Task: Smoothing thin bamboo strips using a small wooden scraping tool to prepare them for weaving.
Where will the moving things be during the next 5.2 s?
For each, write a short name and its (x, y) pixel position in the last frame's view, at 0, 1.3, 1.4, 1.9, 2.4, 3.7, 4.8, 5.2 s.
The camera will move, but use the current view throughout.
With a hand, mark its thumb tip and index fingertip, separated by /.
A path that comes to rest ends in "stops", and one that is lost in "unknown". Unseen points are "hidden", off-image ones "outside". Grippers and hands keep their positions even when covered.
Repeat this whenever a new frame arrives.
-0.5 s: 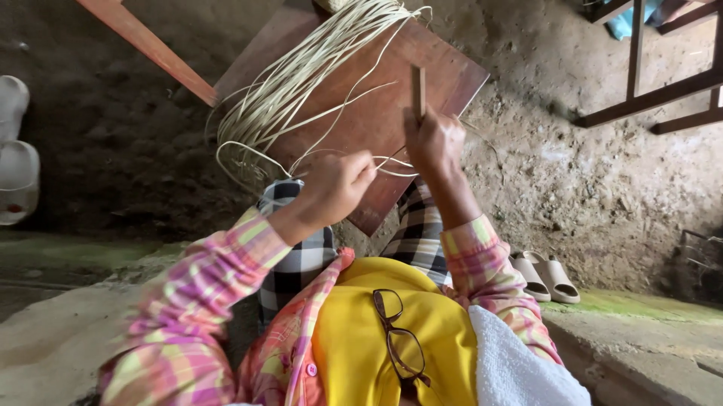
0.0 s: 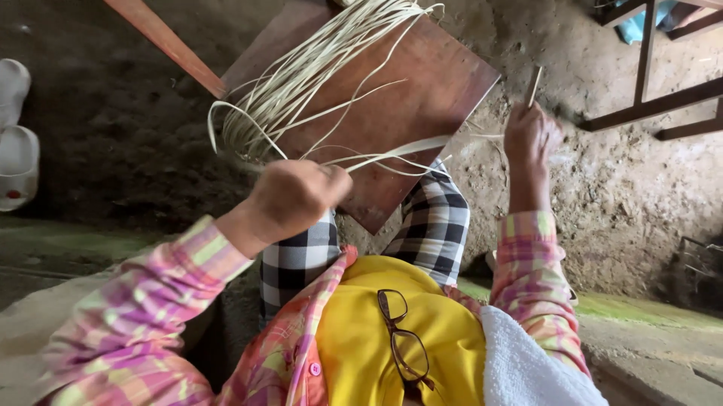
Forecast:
flat wooden scraping tool: (531, 95) (447, 139) (447, 137) (495, 93) (417, 117) (525, 106) (506, 117) (427, 122)
single thin bamboo strip: (359, 165) (403, 163) (403, 160) (319, 148) (405, 164) (355, 169) (373, 157) (390, 153)
left hand: (328, 170)/(327, 182) (394, 166)/(384, 184) (396, 170)/(390, 184) (300, 161)/(297, 165) (420, 187)/(403, 184) (323, 168)/(332, 172) (359, 159)/(342, 165) (384, 175)/(384, 180)
right hand: (515, 107)/(513, 120) (421, 148)/(407, 160) (421, 144)/(408, 162) (476, 106)/(477, 120) (412, 127)/(423, 144) (503, 115)/(499, 131) (491, 121)/(469, 126) (409, 136)/(403, 158)

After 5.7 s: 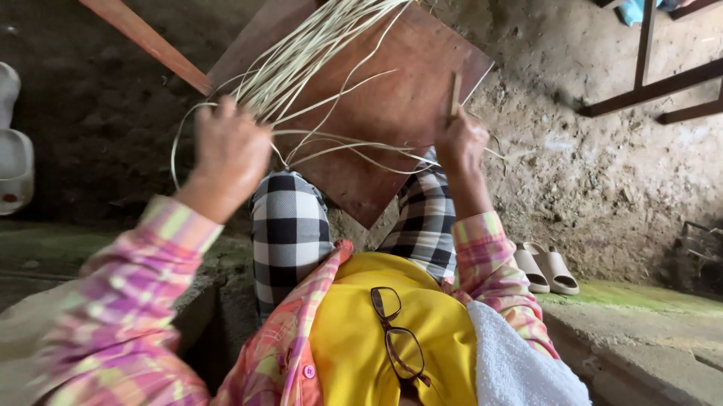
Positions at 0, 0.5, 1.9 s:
flat wooden scraping tool: (454, 100) (406, 104) (524, 171)
single thin bamboo strip: (289, 132) (374, 150) (433, 171)
left hand: (269, 141)/(267, 142) (375, 171)/(360, 179) (423, 199)/(422, 211)
right hand: (441, 116)/(445, 125) (391, 114)/(406, 129) (498, 142)/(470, 152)

